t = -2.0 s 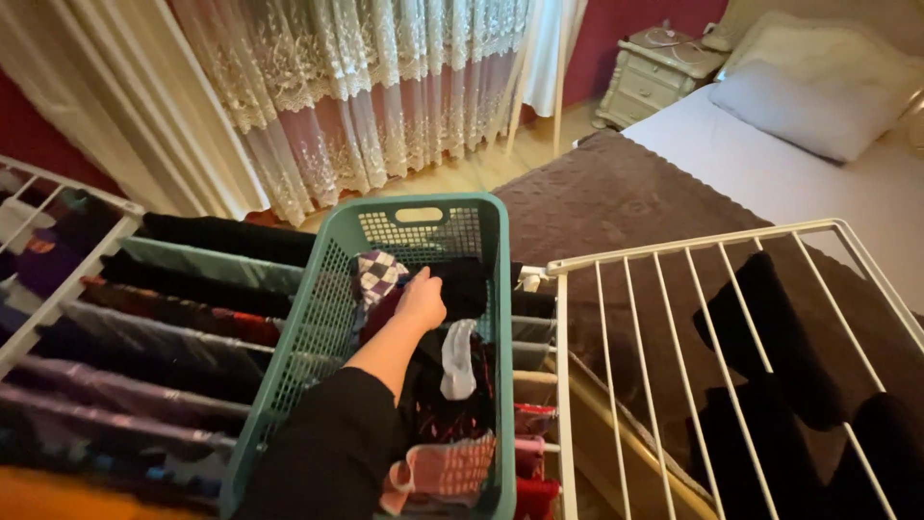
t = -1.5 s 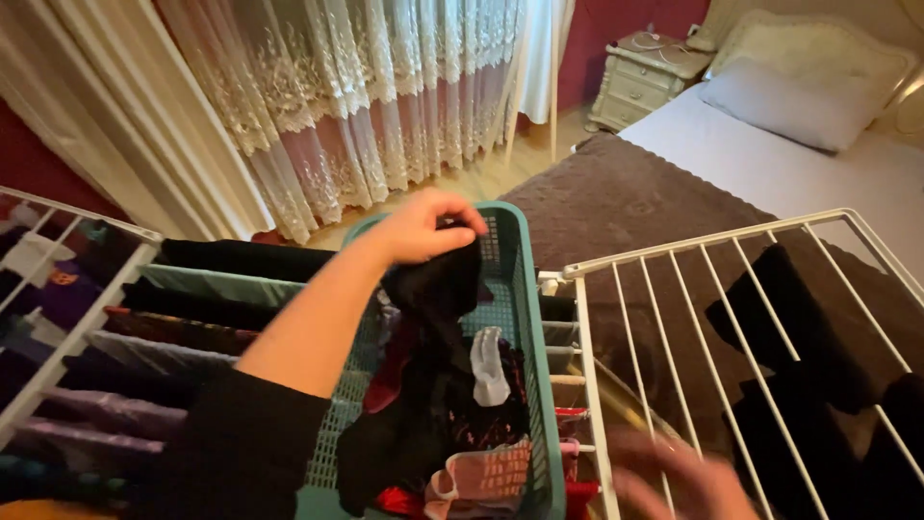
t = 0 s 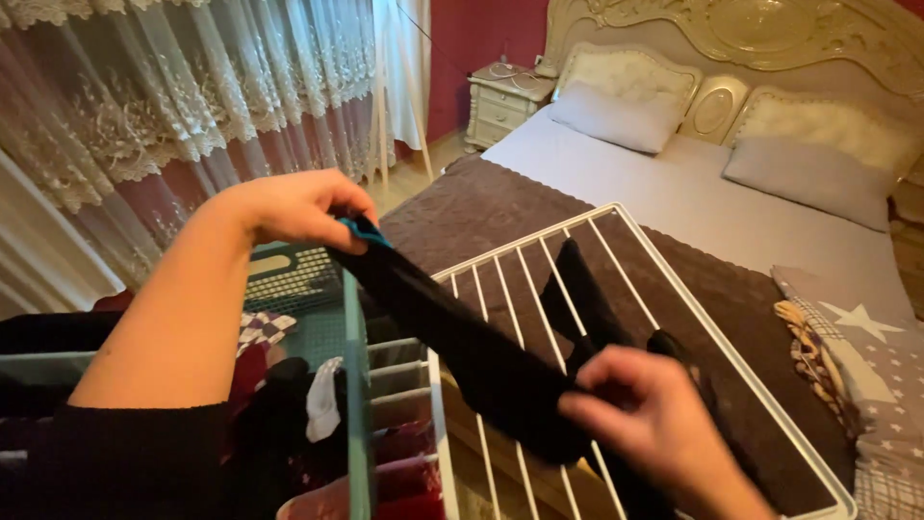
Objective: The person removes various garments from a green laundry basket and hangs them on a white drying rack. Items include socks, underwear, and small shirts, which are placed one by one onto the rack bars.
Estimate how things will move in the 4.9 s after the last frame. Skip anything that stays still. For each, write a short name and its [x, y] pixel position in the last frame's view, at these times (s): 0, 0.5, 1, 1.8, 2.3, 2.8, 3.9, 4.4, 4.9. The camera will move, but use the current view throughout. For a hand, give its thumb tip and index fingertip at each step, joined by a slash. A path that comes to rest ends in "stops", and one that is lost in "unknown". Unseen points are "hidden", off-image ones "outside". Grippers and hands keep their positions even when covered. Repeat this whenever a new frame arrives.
black underwear with teal trim: [469, 354] [538, 322] [543, 355] [529, 355] [529, 372] [545, 336] [544, 331] [503, 314] [503, 314]
purple argyle boxer shorts: [263, 329] [263, 329] [263, 329] [263, 329] [263, 329] [263, 329] [263, 329] [263, 329] [220, 287]
left hand: [363, 250]/[361, 254] [550, 220]/[568, 219] [550, 288]/[538, 295] [530, 289]/[516, 290] [523, 334]/[512, 335] [546, 352]/[540, 346] [534, 284]/[540, 277] [315, 262]/[313, 265] [197, 274]/[187, 255]
right hand: [562, 405]/[580, 402] [560, 402]/[587, 392] [595, 408]/[601, 407] [589, 427]/[605, 441] [567, 446]/[584, 411] [534, 381]/[568, 362] unknown

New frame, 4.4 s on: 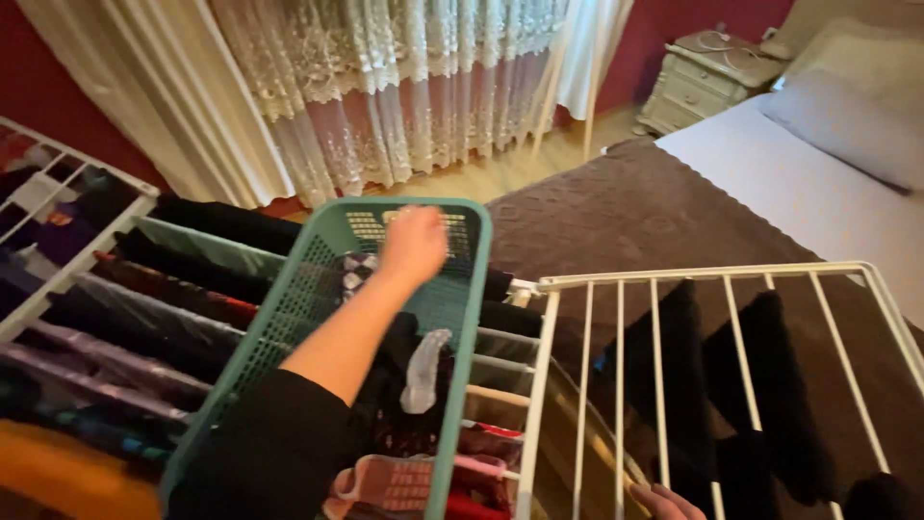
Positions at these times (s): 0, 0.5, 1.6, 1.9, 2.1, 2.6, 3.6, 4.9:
purple argyle boxer shorts: [357, 274] [361, 235] [352, 426] [352, 434] [382, 420] [465, 351] [688, 437] [625, 399]
left hand: [445, 233]/[442, 235] [338, 219]/[334, 198] [328, 406]/[312, 410] [259, 366]/[257, 381] [227, 343]/[236, 353] [208, 262]/[299, 268] [500, 462]/[485, 446] [537, 393]/[541, 390]

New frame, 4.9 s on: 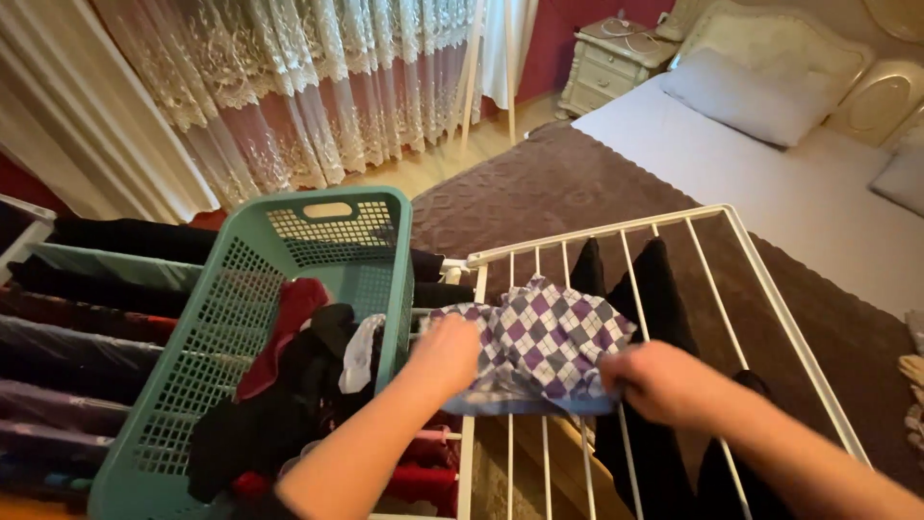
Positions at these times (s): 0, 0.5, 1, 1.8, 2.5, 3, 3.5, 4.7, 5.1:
purple argyle boxer shorts: [537, 347] [563, 354] [562, 344] [498, 359] [496, 315] stops
maroon underwear: [283, 332] [283, 332] [283, 332] [283, 332] [293, 312] [241, 317] [340, 303] [506, 471] [503, 476]
left hand: [461, 355]/[466, 353] [487, 328]/[522, 354] [495, 360]/[480, 350] [277, 382]/[289, 366] [295, 348]/[296, 331] [223, 253]/[228, 232] [195, 296]/[232, 284] [503, 401]/[512, 411] [530, 426]/[523, 419]
right hand: [636, 385]/[615, 386] [625, 415]/[621, 412] [486, 314]/[525, 322] [476, 310]/[503, 308] [455, 291]/[476, 276] [326, 288]/[320, 318] [414, 267]/[397, 324] outside outside

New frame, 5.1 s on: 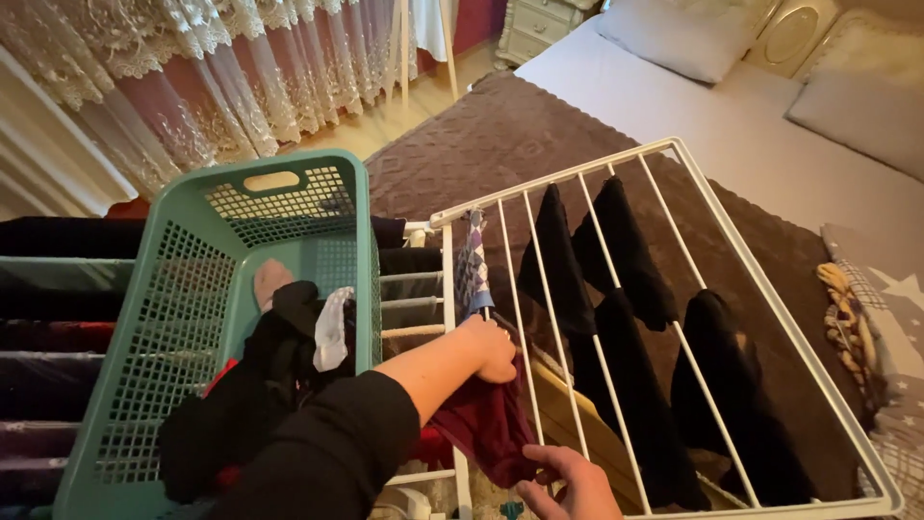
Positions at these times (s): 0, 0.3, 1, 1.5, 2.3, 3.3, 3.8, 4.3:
salmon pink underwear: [318, 443] [318, 443] [318, 443] [318, 443] [318, 443] [202, 436] [487, 366] [568, 399]
black sock: [293, 311] [293, 311] [293, 311] [265, 323] [177, 317] [257, 320] stops
beige sock: hidden hidden hidden hidden [351, 236] [300, 255] [275, 265] [275, 265]
left hand: [510, 368]/[501, 363] [472, 383]/[475, 398] [287, 259]/[302, 260] [241, 300]/[246, 281] [208, 374]/[204, 306] [180, 422]/[182, 430] [381, 359]/[382, 354] [470, 370]/[483, 360]
right hand: [520, 481]/[525, 451] [525, 465]/[530, 436] [484, 472]/[508, 461] [447, 470]/[461, 441] [248, 286]/[271, 269] [301, 453]/[295, 417] [578, 408]/[586, 401] [636, 345]/[632, 319]

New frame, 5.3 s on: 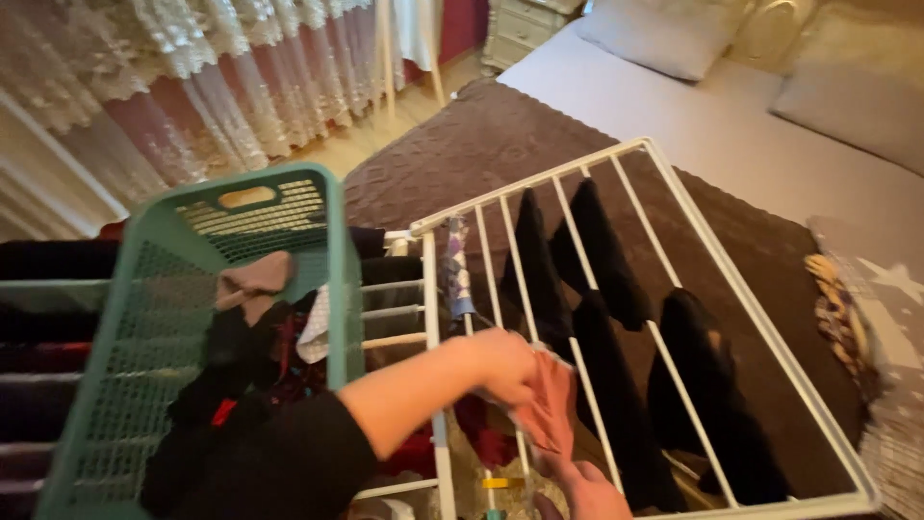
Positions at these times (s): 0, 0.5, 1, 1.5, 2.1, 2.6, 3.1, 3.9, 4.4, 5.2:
bright red underwear: [316, 462] [316, 462] [316, 462] [316, 462] [335, 359] [315, 386] [413, 362] [511, 147] [516, 312] [509, 296]
dark patterned garment: [293, 361] [293, 361] [311, 382] [219, 371] stops
left hand: [531, 392]/[516, 384] [447, 316]/[438, 326] [293, 377]/[284, 382] [254, 426]/[275, 407] [204, 423]/[196, 380] [204, 388]/[286, 302] [231, 294]/[220, 289] [329, 90]/[345, 49] [442, 367]/[454, 365] [475, 232]/[465, 234]

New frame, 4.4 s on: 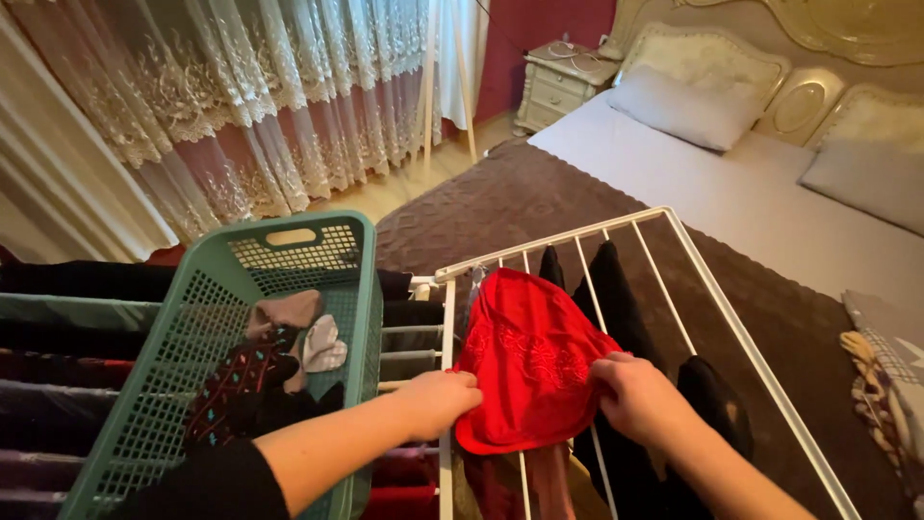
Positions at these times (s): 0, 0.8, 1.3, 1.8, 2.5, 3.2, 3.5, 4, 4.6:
bright red underwear: [527, 361] [524, 348] [488, 355] [505, 344] [493, 318] [419, 341] stops
plain black underwear: [296, 407] hidden hidden hidden hidden [282, 418] [170, 333] [119, 376] [251, 473]
left hand: [450, 409]/[462, 409] [493, 280]/[483, 281] [501, 271]/[508, 283] [504, 271]/[513, 273] [485, 270]/[490, 267] [291, 419]/[299, 404] [226, 344]/[254, 325] [200, 376]/[181, 338] [328, 370]/[366, 327]
right hand: [610, 402]/[593, 392] [501, 429]/[533, 377] [476, 383]/[514, 382] [465, 376]/[514, 381] [483, 425]/[505, 394] [419, 423]/[435, 405] [283, 396]/[327, 327] [210, 404]/[222, 373] [352, 471]/[360, 404]

